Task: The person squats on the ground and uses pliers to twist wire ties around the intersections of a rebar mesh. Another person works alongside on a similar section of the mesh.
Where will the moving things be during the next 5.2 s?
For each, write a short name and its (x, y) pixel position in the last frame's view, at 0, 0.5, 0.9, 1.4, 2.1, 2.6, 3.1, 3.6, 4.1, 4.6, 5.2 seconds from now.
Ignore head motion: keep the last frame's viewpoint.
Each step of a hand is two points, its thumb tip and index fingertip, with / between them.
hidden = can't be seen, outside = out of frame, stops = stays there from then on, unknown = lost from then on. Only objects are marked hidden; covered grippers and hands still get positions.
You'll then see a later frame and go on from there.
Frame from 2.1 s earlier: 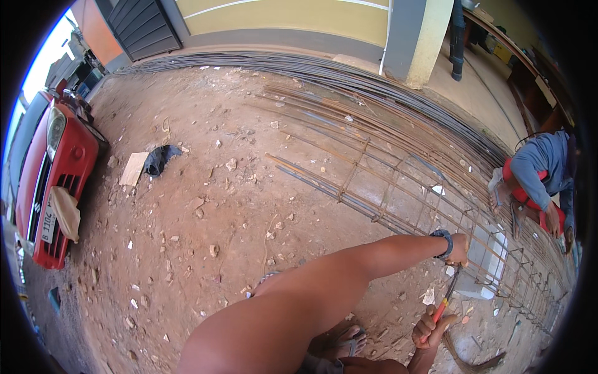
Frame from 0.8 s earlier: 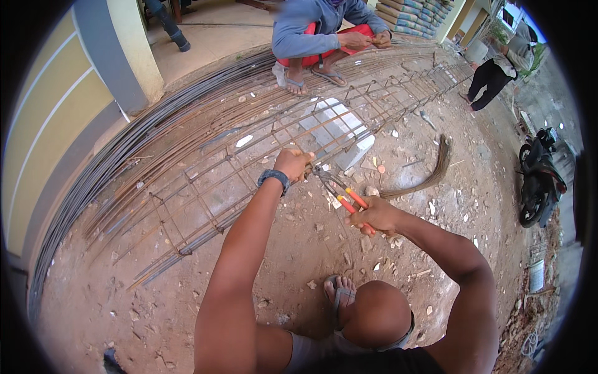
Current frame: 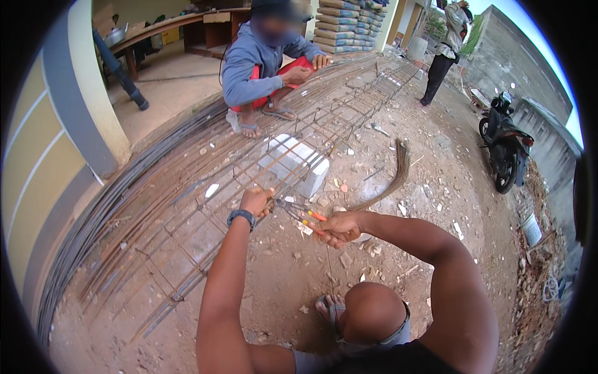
pliers with orange-red handles: (304, 215) (304, 194) (313, 210) (307, 199) (306, 210) (307, 220) (311, 252) (307, 257) stops
thin tie wire: (325, 245) (335, 239) hidden hidden hidden hidden hidden (318, 247) (270, 302) (261, 284) (265, 265)
left hand: (275, 188)/(272, 200) (276, 189)/(274, 199) (279, 187)/(276, 198) (277, 187)/(275, 198) (278, 188)/(274, 200) (267, 192)/(260, 200) (229, 229)/(221, 232) (197, 238)/(190, 238) (143, 268)/(140, 270) (154, 269)/(153, 279) (147, 271)/(149, 279)
right hand: (312, 224)/(324, 240) (323, 192)/(327, 182) (319, 221)/(334, 231) (335, 201)/(329, 183) (317, 220)/(330, 219) (315, 233)/(313, 227) (313, 255)/(318, 259) (318, 245)/(313, 244) (279, 296)/(275, 299) (267, 281)/(268, 286) (277, 263)/(275, 262)

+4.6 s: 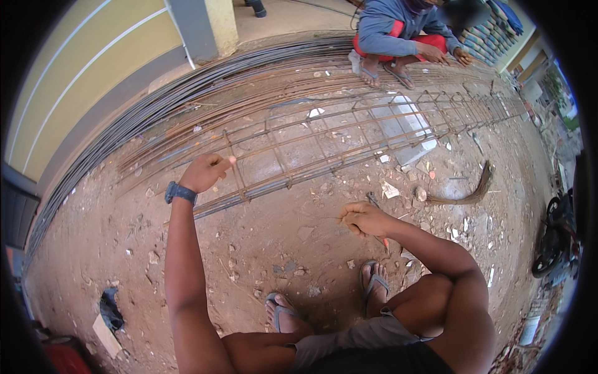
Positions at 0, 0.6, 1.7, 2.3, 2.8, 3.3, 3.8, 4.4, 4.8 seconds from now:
thin tie wire: (336, 220) (347, 203) (355, 201) (263, 218) (258, 181) (273, 149) (254, 156) (259, 170) (266, 158)
left hand: (233, 160)/(225, 170) (222, 159)/(219, 169) (229, 155)/(221, 162) (256, 135)/(252, 143) (274, 149)/(276, 159) (276, 145)/(274, 154) (274, 145)/(273, 151) (271, 143)/(267, 152) (270, 147)/(273, 153)
right hand: (345, 220)/(342, 225) (359, 207)/(356, 205) (362, 200)/(356, 204) (274, 179)/(275, 187) (277, 156)/(278, 163) (275, 128)/(279, 132) (279, 128)/(278, 126) (277, 163)/(275, 168) (273, 155)/(271, 162)

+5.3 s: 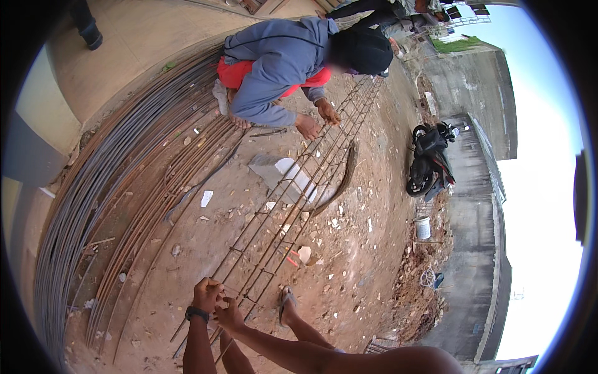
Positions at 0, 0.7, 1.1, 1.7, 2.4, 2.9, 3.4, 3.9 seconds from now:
pliers with orange-red handles: (290, 257) (290, 257) (290, 257) (290, 257) (290, 257) (283, 246) (269, 265) (233, 257)
thin tie wire: (220, 303) (230, 292) (224, 281) (231, 294) hidden hidden hidden (238, 284)
left hand: (221, 287)/(218, 286) (226, 285)/(221, 282) (229, 285)/(227, 280) (226, 281)/(228, 279) (219, 289)/(220, 286) (216, 285)/(215, 282) (226, 281)/(226, 274) (229, 279)/(231, 273)
right hand: (219, 303)/(221, 303) (240, 302)/(241, 301) (217, 267)/(215, 266) (235, 292)/(241, 292) (299, 274)/(304, 271) (290, 255)/(293, 251) (289, 266)/(272, 259) (248, 246)/(221, 250)

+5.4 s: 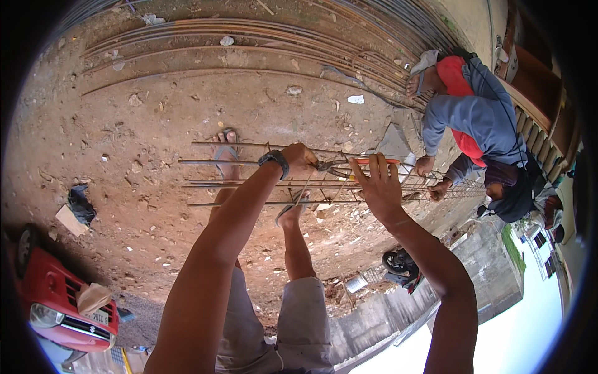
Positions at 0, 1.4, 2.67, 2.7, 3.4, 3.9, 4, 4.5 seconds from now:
pliers with orange-red handles: (346, 168) (332, 193) (325, 200) (324, 203) (328, 197) (309, 211) (314, 210) (316, 203)
thin tie wire: (306, 183) hidden (297, 233) (294, 236) hidden hidden hidden (314, 239)
left hand: (314, 175)/(314, 166) (316, 166)/(317, 164) (321, 177)/(323, 187) (321, 179)/(322, 189) (330, 174)/(326, 183) (324, 199)/(303, 194) (326, 202)/(309, 200) (323, 203)/(321, 198)
right hand: (366, 179)/(354, 158) (330, 212)/(336, 209) (319, 212)/(315, 221) (321, 210)/(314, 221) (326, 211)/(325, 212) (308, 219)/(302, 220) (314, 215)/(307, 217) (319, 217)/(316, 206)

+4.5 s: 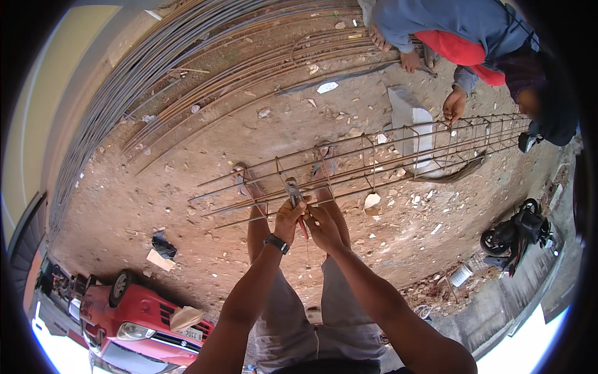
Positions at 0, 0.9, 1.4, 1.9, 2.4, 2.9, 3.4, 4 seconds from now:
pliers with orange-red handles: (296, 204) (287, 191) stops
thin tie wire: (307, 238) (297, 221) (292, 212) (330, 184) (326, 175) (327, 198) (325, 182) (325, 175)
left hand: (303, 202)/(308, 198) (214, 221)/(207, 217) (288, 203)/(289, 200) (305, 157)/(303, 156) (320, 161)/(316, 161) (325, 163)/(323, 163) (325, 165)/(321, 167) (325, 157)/(324, 152)
right hand: (305, 216)/(305, 207) (289, 193)/(295, 190) (297, 200)/(296, 194) (337, 193)/(333, 196) (332, 165)/(333, 165) (312, 148)/(313, 144) (333, 165)/(330, 165) (323, 160)/(323, 160)

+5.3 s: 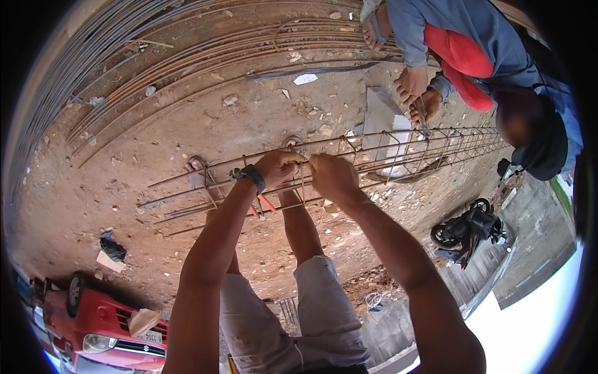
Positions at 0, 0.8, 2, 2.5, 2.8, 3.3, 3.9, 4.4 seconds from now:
pliers with orange-red handles: (259, 200) (259, 200) (327, 139) (326, 141) (320, 143) (325, 159) (299, 126) (323, 170)
left hand: (300, 168)/(301, 164) (297, 166)/(302, 156) (303, 155)/(309, 162) (304, 154)/(308, 160) (303, 154)/(305, 167) (304, 153)/(313, 153) (319, 162)/(320, 166) (314, 164)/(319, 162)
right hand: (316, 170)/(316, 167) (294, 173)/(295, 164) (353, 144)/(333, 131) (347, 133)/(323, 127) (344, 129)/(339, 115) (358, 165)/(352, 142) (296, 106)/(297, 100) (342, 183)/(357, 176)

